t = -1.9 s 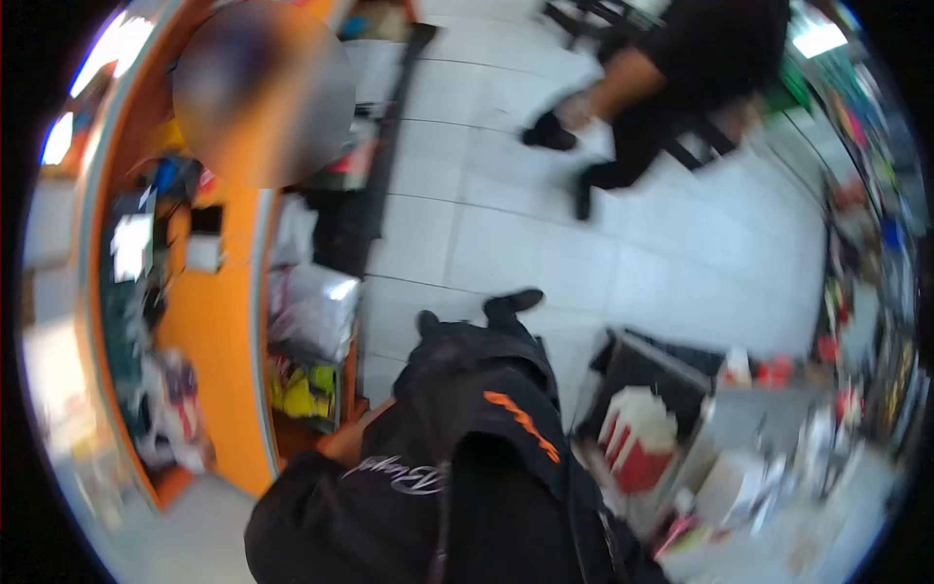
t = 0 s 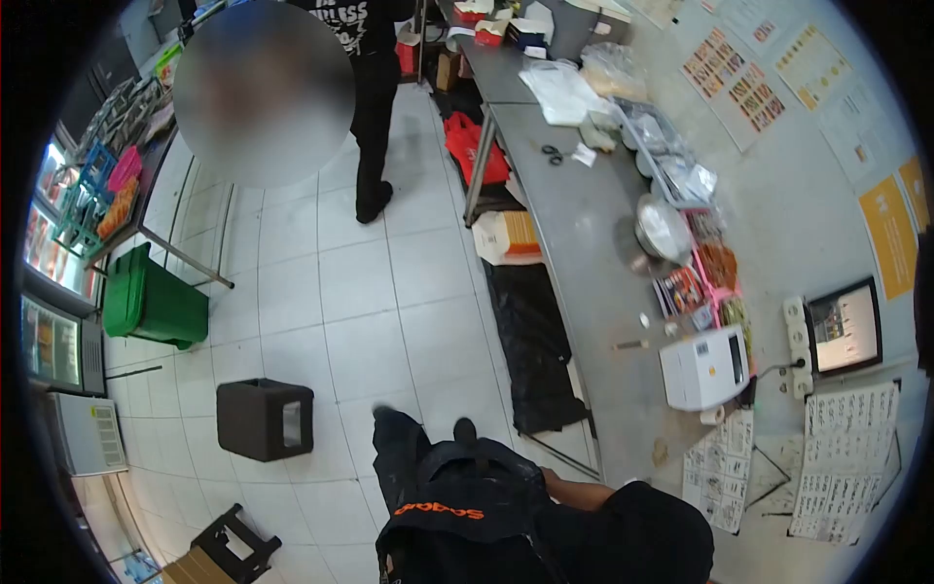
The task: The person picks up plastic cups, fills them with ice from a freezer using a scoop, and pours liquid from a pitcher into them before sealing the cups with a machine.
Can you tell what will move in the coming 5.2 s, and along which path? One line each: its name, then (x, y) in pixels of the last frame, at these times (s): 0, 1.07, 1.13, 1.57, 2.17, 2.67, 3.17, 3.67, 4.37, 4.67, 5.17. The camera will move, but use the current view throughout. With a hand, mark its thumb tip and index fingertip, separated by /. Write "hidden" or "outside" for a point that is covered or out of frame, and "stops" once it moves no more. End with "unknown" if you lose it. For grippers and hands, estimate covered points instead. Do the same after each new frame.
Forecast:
left hand: (400, 503)/(406, 508) (279, 387)/(289, 393) (273, 388)/(286, 391) (154, 442)/(161, 444) (128, 493)/(134, 495) unknown
right hand: (512, 468)/(520, 471) (213, 280)/(227, 278) (190, 288)/(202, 286) (120, 348)/(129, 345) (96, 411)/(101, 409) (92, 427)/(94, 428) unknown

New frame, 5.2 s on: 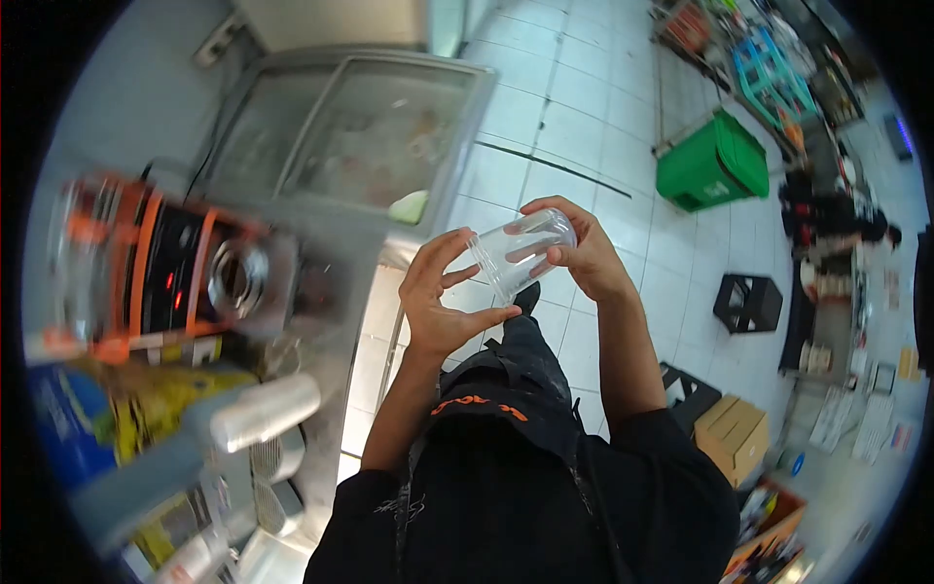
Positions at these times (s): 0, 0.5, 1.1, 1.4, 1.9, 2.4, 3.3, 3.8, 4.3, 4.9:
clear plastic cup: (514, 255) (614, 82) outside outside outside outside outside stops
clear plastic cup: (530, 247) (688, 91) outside outside outside outside outside outside outside outside
left hand: (517, 309)/(468, 230) (616, 93)/(600, 59) outside outside outside outside outside outside outside outside
right hand: (539, 256)/(524, 212) (709, 91)/(692, 86) outside outside outside outside outside outside outside outside

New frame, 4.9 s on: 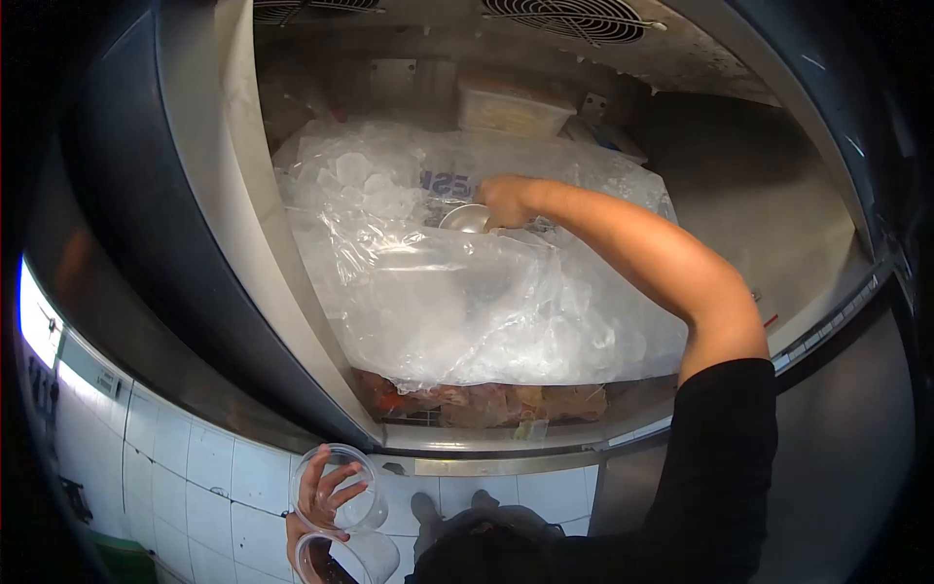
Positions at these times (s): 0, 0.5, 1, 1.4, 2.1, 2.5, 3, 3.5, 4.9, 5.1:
clear plastic cup: (343, 561) (401, 528) (408, 492) (408, 481) (400, 473) (409, 491) (408, 510) (415, 515) (417, 525) (441, 498)
clear plastic cup: (340, 491) (389, 441) (393, 407) (393, 395) (400, 386) (406, 393) (389, 410) (397, 421) (412, 425) (402, 380)
metal ice scoop: (466, 222) (467, 184) (462, 192) (436, 259) (447, 265) (452, 292) (447, 292) (484, 198) (462, 255) (502, 185)
left hand: (343, 516)/(323, 448) (406, 486)/(382, 432) (412, 460)/(395, 421) (400, 431)/(400, 426) (398, 427)/(385, 358) (417, 438)/(377, 348) (420, 477)/(366, 381) (418, 482)/(366, 379) (436, 507)/(383, 373) (447, 452)/(384, 362)
right hand: (490, 232)/(491, 214) (495, 171)/(487, 150) (482, 214)/(473, 211) (440, 225)/(419, 200) (461, 250)/(442, 233) (471, 298)/(451, 298) (477, 282)/(455, 269) (514, 190)/(502, 179) (512, 252)/(506, 248) (542, 201)/(530, 197)

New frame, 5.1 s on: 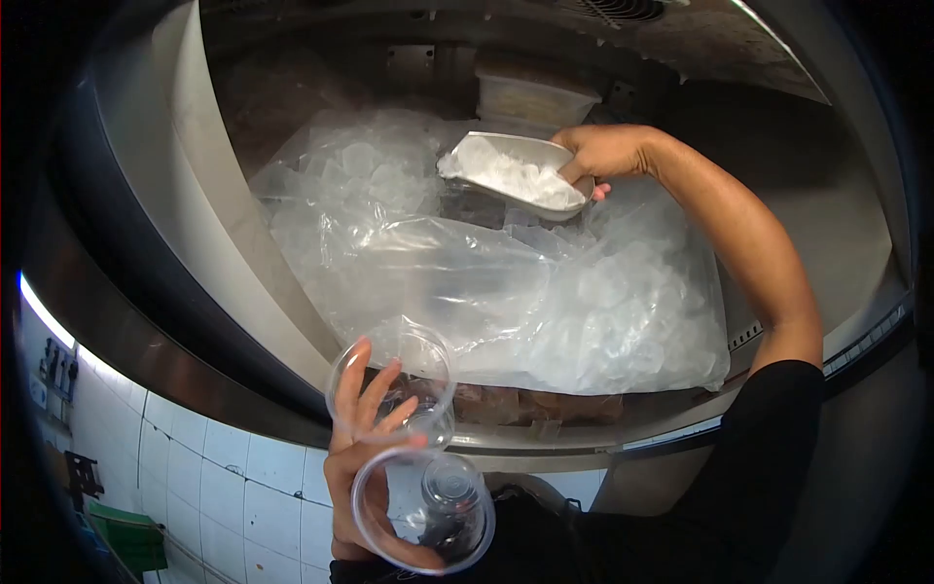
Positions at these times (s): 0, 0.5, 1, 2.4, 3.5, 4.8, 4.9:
clear plastic cup: (426, 508) (455, 420) (460, 416) (472, 490) (433, 485) (479, 536) (475, 552)
clear plastic cup: (394, 383) (375, 343) (379, 349) (454, 397) (391, 401) (455, 431) (446, 445)
metal ice scoop: (517, 172) (548, 218) (541, 327) (481, 275) (434, 299) (568, 233) (556, 302)
left hand: (434, 463)/(379, 361) (501, 466)/(426, 363) (504, 431)/(434, 358) (488, 530)/(475, 436) (446, 484)/(394, 402) (485, 537)/(468, 446) (490, 561)/(473, 470)
right hand: (559, 191)/(548, 186) (583, 225)/(563, 218) (584, 271)/(590, 270) (547, 241)/(528, 237) (434, 276)/(435, 279) (574, 216)/(545, 205) (559, 260)/(533, 243)

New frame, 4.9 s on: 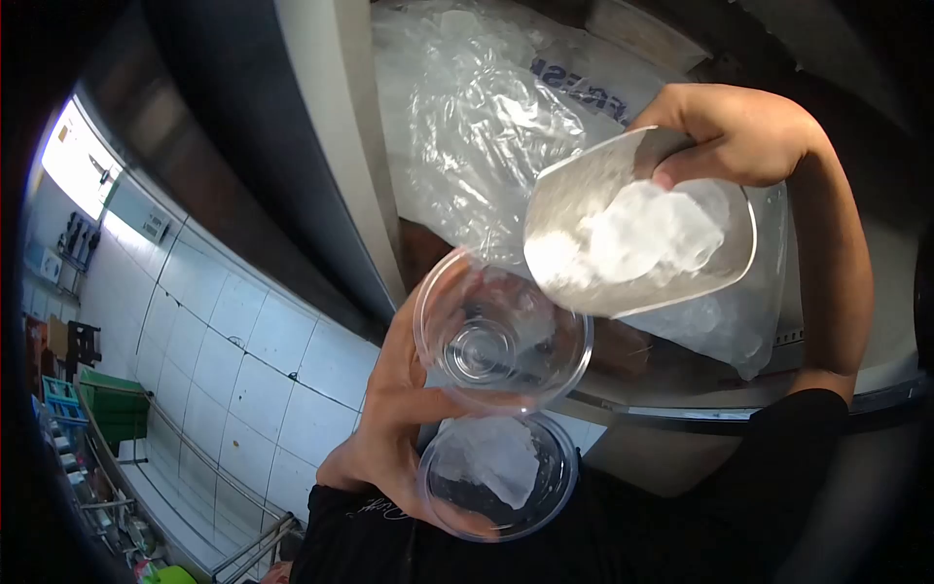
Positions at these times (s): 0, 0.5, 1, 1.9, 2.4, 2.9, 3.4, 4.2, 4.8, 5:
clear plastic cup: (498, 473) (520, 405) (486, 410) (474, 407) (487, 404) (456, 393) (463, 374) (502, 438) (534, 437) (545, 427)
clear plastic cup: (502, 331) (498, 290) (475, 287) (473, 290) (493, 290) (471, 277) (473, 268) (528, 313) (547, 306) (557, 310)
metal ice scoop: (638, 226) (567, 230) (583, 171) (620, 172) (618, 182) (591, 198) (593, 194) (678, 114) (678, 210) (659, 249)
left hand: (504, 489)/(534, 367) (527, 458)/(534, 349) (511, 400)/(494, 297) (494, 422)/(488, 316) (500, 412)/(497, 311) (490, 337)/(452, 241) (485, 365)/(479, 303) (520, 439)/(530, 300) (539, 458)/(567, 335) (541, 463)/(571, 343)
right hand: (668, 174)/(643, 151) (635, 146)/(623, 127) (676, 90)/(679, 95) (644, 131)/(618, 126) (610, 150)/(607, 141) (613, 162)/(602, 154) (600, 167)/(595, 157) (666, 97)/(660, 99) (650, 137)/(627, 113) (633, 160)/(604, 145)

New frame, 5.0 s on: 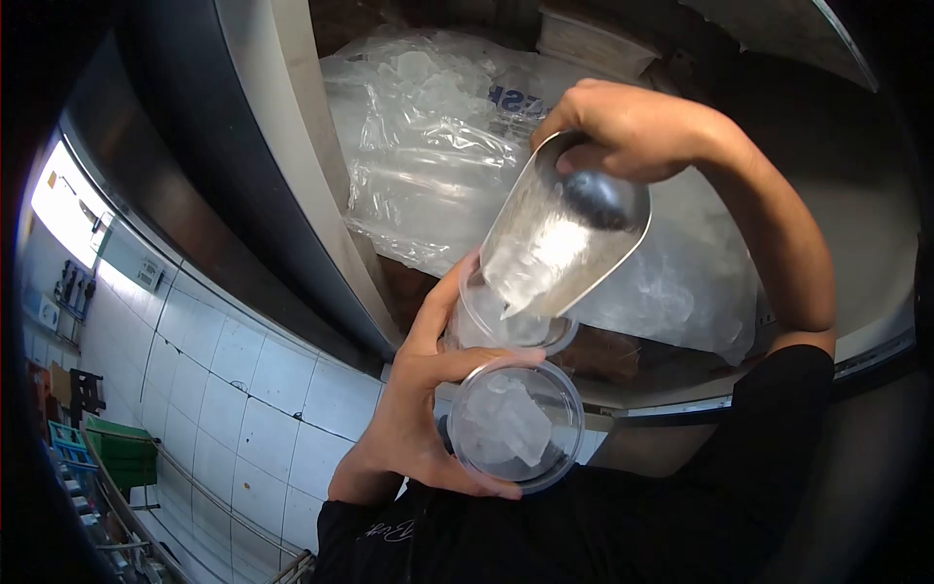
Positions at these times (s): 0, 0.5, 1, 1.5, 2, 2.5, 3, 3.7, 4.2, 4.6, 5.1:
clear plastic cup: (512, 423) (513, 427) (507, 408) (498, 398) (423, 445) (344, 521) (171, 489) (99, 453) hidden hidden hidden
clear plastic cup: (511, 310) (510, 302) (492, 286) (481, 282) (420, 304) (305, 413) (149, 428) (86, 425) hidden hidden hidden
metal ice scoop: (565, 226) (582, 208) (564, 217) (553, 196) (577, 152) hidden hidden hidden hidden hidden hidden
left hand: (516, 461)/(526, 339) (524, 468)/(538, 352) (514, 459)/(521, 340) (501, 477)/(517, 331) (449, 380)/(394, 255) (337, 482)/(278, 386) unknown
right hand: (573, 160)/(545, 151) (585, 153)/(561, 143) (574, 165)/(556, 153) (565, 156)/(547, 124) (608, 116)/(596, 98) (472, 207)/(440, 148) unknown

